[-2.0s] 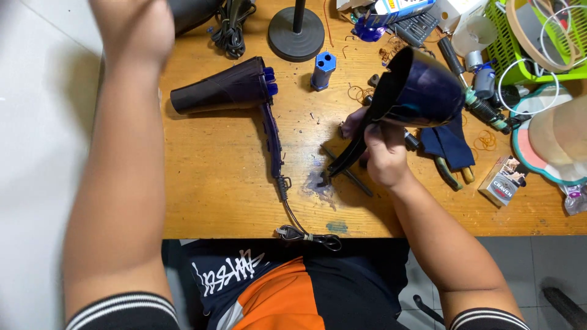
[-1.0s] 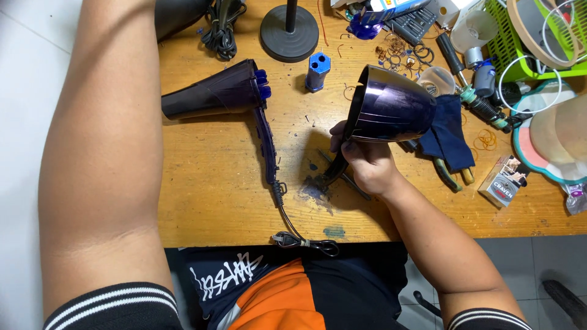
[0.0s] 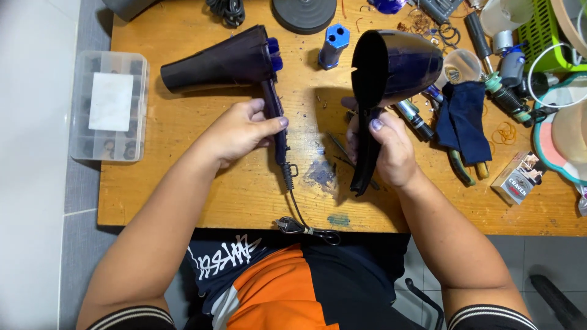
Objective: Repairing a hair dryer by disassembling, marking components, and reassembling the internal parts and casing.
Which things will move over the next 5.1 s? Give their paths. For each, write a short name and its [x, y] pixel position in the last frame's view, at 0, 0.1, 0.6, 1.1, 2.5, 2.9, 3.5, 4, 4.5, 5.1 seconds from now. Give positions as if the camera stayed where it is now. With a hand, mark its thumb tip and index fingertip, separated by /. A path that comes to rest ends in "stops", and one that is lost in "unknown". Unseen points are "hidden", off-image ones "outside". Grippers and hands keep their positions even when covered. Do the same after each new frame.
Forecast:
hair dryer front body with nozzle and cord: [234, 64] [239, 59] [287, 36] [259, 51] [275, 49] [274, 50] [271, 57] [306, 76] [324, 70] [328, 64]
glossy purple hair dryer rear casing: [393, 70] [395, 58] [422, 29] [423, 60] [365, 42] [364, 41] [371, 48] [415, 86] [431, 79] [430, 72]
left hand: [291, 119]/[278, 106] [291, 121]/[273, 103] [337, 126]/[342, 95] [322, 123]/[320, 90] [337, 129]/[336, 106] [343, 136]/[339, 121] [343, 151]/[341, 140] [350, 167]/[347, 159] [353, 185]/[338, 179] [354, 181]/[329, 186]
right hand: [370, 120]/[341, 110] [373, 117]/[344, 118] [403, 83]/[387, 63] [364, 115]/[371, 100] [345, 121]/[349, 94] [349, 125]/[346, 102] [355, 128]/[349, 118] [346, 130]/[334, 120] [357, 112]/[339, 126] [373, 100]/[347, 120]

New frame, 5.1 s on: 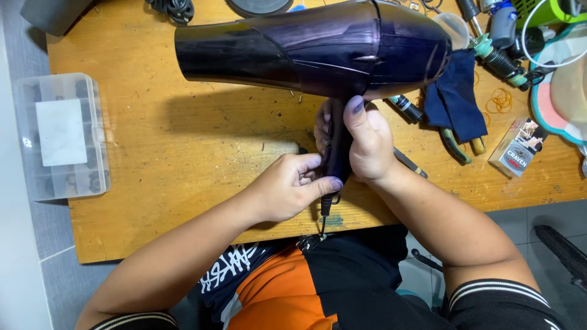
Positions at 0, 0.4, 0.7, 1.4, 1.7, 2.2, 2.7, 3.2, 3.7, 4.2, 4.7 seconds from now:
hair dryer front body with nozzle and cord: [293, 55] [274, 83] [250, 146] [251, 178] [253, 166] [258, 143] [272, 165] [280, 169] [170, 89] [148, 123] [148, 144]
glossy purple hair dryer rear casing: [410, 50] [391, 66] [333, 91] [319, 112] [319, 113] [314, 112] [319, 154] [320, 155] [223, 63] [214, 88] [213, 132]
left hand: [341, 181]/[314, 190] [323, 226]/[310, 197] [285, 215]/[310, 54] [295, 174]/[313, 107] [292, 178]/[312, 111] [306, 172]/[282, 85] [312, 205]/[285, 126] [319, 216]/[284, 125] [213, 105]/[204, 44] [204, 177]/[163, 48] [231, 232]/[138, 81]
right hand: [348, 91]/[324, 115] [316, 134]/[309, 126] [299, 184]/[281, 161] [304, 189]/[285, 163] [303, 185]/[290, 165] [294, 183]/[285, 141] [321, 161]/[325, 116] [323, 159]/[319, 123] [308, 180]/[301, 187] [313, 191]/[293, 198] [295, 205]/[308, 198]

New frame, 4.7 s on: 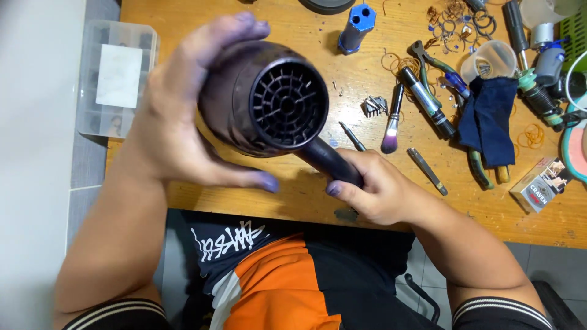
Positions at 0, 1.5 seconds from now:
hair dryer front body with nozzle and cord: [220, 96] [235, 122]
glossy purple hair dryer rear casing: [278, 99] [357, 116]
left hand: [277, 191]/[246, 30] [340, 201]/[342, 191]
right hand: [329, 187]/[339, 185] [318, 244]/[322, 236]

